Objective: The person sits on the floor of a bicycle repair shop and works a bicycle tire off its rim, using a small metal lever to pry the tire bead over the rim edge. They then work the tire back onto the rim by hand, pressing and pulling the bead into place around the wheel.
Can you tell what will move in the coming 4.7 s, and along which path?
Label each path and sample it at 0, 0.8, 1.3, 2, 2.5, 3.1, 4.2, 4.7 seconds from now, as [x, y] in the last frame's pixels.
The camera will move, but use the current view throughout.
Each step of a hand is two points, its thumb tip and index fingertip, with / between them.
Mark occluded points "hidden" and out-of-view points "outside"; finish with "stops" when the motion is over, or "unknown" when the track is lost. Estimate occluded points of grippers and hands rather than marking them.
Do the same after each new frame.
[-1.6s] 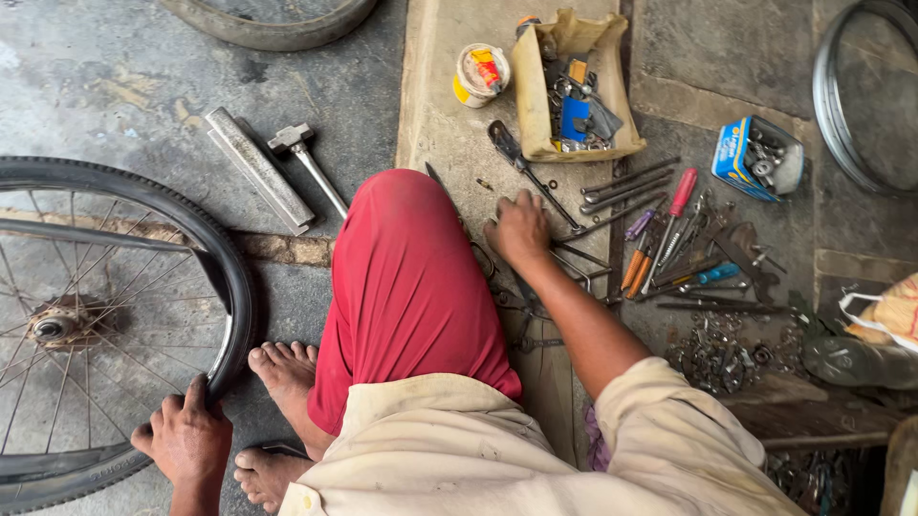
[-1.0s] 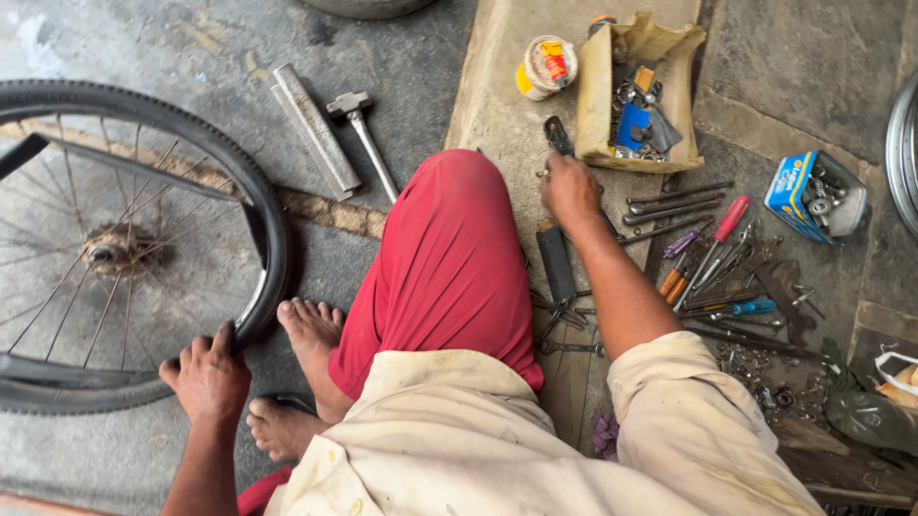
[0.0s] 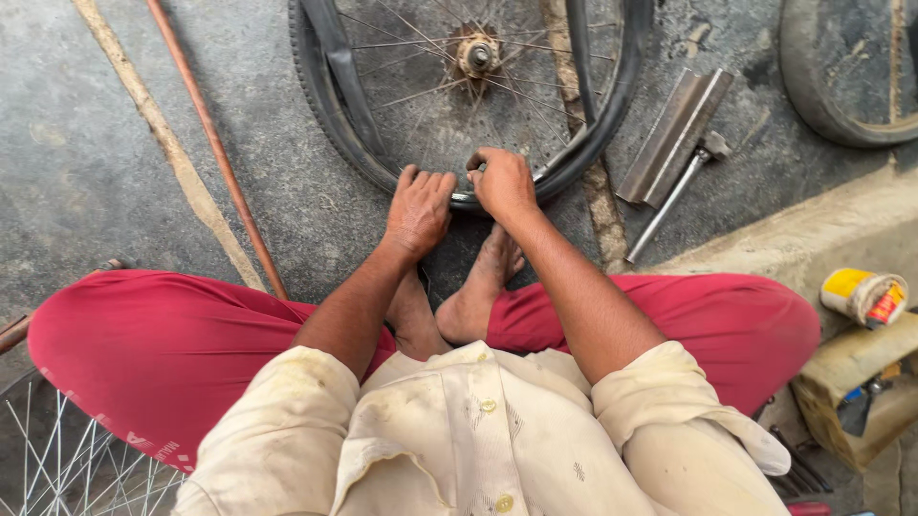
right hand: [464, 174]/[467, 168] [469, 182]/[455, 177] [465, 181]/[460, 182] [468, 181]/[467, 164] [475, 176]/[473, 150] [470, 187]/[474, 152] [481, 182]/[477, 163] [474, 204]/[474, 186]

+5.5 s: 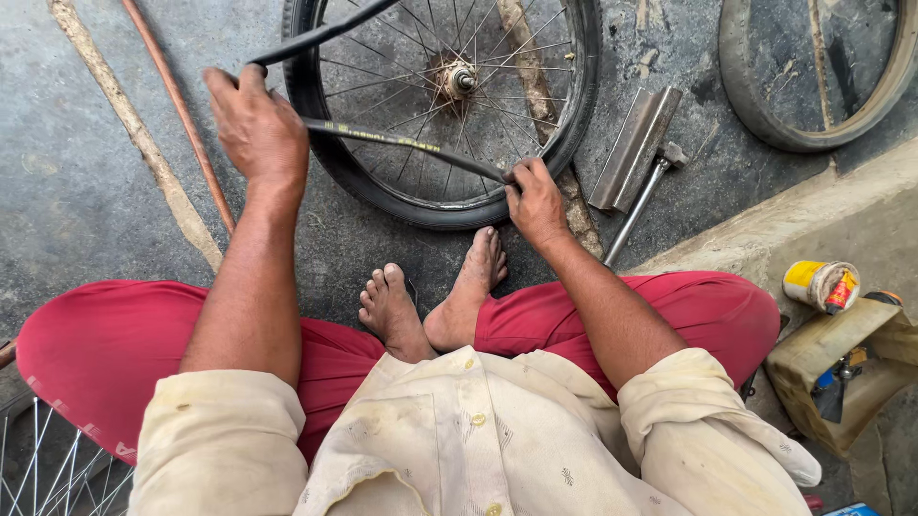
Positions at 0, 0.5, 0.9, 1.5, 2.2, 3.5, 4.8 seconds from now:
black rubber inner tube: [337, 129] [345, 137] [338, 145] [341, 138] [328, 142] [344, 147] [369, 147]
left hand: [264, 81]/[259, 63] [448, 229]/[457, 193] [440, 229]/[445, 215] [468, 233]/[469, 210] [432, 166]/[434, 156] [423, 221]/[426, 208] [454, 224]/[459, 208]
right hand: [507, 188]/[511, 177] [527, 215]/[506, 184] [514, 219]/[511, 198] [495, 222]/[494, 213] [548, 186]/[552, 177] [504, 218]/[494, 199] [521, 196]/[520, 192]

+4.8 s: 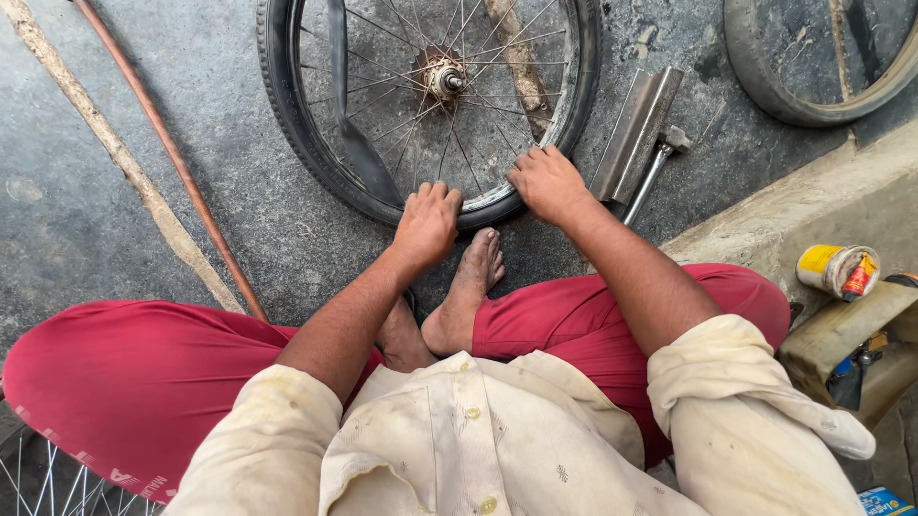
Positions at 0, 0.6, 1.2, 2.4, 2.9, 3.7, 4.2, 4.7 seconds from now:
black rubber inner tube: [359, 148] [356, 145] [340, 148] [342, 155] [340, 148] [362, 161] [411, 204] [418, 210]
left hand: [450, 222]/[455, 205] [397, 198]/[406, 172] [398, 218]/[402, 212] [460, 228]/[458, 219] [468, 227]/[463, 220] [434, 210]/[440, 180] [353, 195]/[361, 177] [365, 199]/[375, 193]
right hand: [519, 188]/[518, 184] [467, 203]/[466, 165] [465, 233]/[471, 207] [477, 224]/[474, 209] [513, 215]/[506, 204] [522, 161]/[527, 148] [454, 248]/[465, 193] [458, 238]/[464, 216]

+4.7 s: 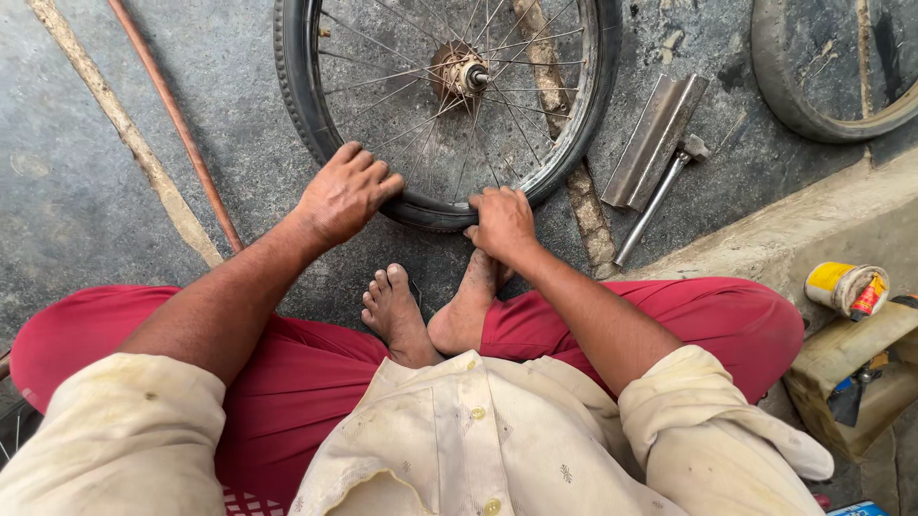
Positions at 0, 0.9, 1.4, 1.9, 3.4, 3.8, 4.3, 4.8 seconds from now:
spoked bicycle wheel with black tire: [463, 75] [458, 77] [459, 75] [460, 75] [465, 76] [458, 76] [444, 86] [436, 88]
left hand: [376, 191]/[385, 186] [382, 199]/[385, 192] [415, 212]/[413, 203] [418, 219]/[417, 200] [500, 212]/[494, 202] [512, 207]/[505, 194] [526, 207]/[521, 194] [529, 203]/[515, 178]
right hand: [466, 235]/[474, 213] [447, 233]/[449, 216] [424, 227]/[430, 210] [444, 233]/[445, 193] [523, 207]/[515, 190] [521, 193]/[519, 170] [559, 118]/[599, 154] [582, 116]/[572, 135]

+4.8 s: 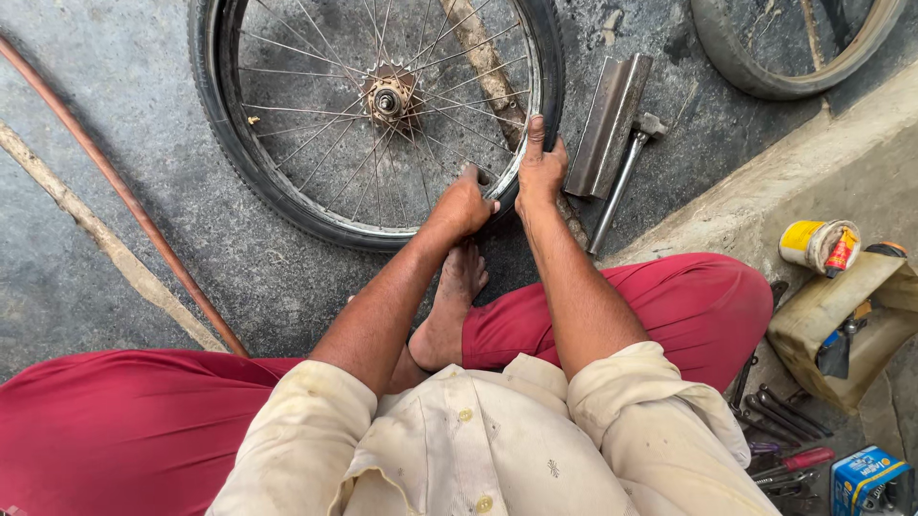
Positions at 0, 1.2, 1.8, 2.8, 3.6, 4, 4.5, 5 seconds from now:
spoked bicycle wheel with black tire: [386, 100] [378, 108] [378, 115] [366, 98] [374, 100] stops
left hand: [499, 202]/[481, 178] [445, 250]/[440, 229] [412, 261]/[412, 238] [335, 217]/[301, 215] [321, 188]/[284, 196] [323, 188]/[288, 197] [321, 193]/[285, 198] [305, 180]/[266, 193]
right hand: [535, 110]/[530, 128] [513, 87]/[530, 107] [512, 70]/[518, 95] [494, 44]/[547, 32] [492, 27]/[546, 24] [498, 29]/[536, 44] [513, 35]/[527, 51] [505, 84]/[544, 64]

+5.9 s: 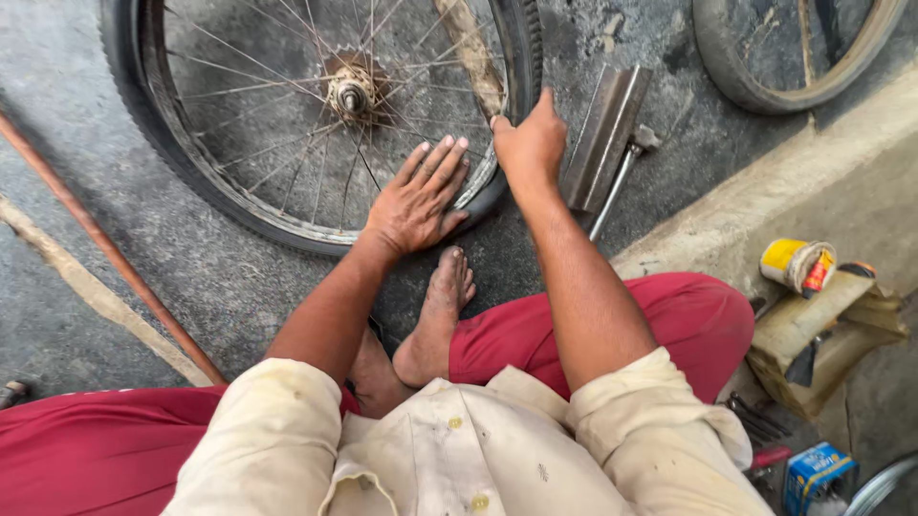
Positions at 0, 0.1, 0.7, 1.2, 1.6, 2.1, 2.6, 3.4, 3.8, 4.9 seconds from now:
spoked bicycle wheel with black tire: [349, 95] [348, 92] [370, 90] [378, 95] [374, 91] [391, 104] [384, 103] [400, 104] [392, 107] [379, 87]
left hand: [465, 216]/[464, 160] [466, 215]/[463, 159] [463, 184]/[483, 147] [470, 186]/[482, 132] [470, 188]/[487, 134] [471, 196]/[492, 151] [467, 199]/[487, 149] [467, 196]/[491, 149] [460, 193]/[482, 149] [452, 232]/[440, 210]
right hand: [497, 114]/[550, 80] [497, 115]/[538, 89] [533, 172]/[503, 146] [502, 192]/[488, 186] [509, 199]/[492, 195] [510, 236]/[503, 210] [481, 251]/[481, 216] [481, 250]/[471, 210] [468, 238]/[461, 228] [486, 200]/[487, 196]

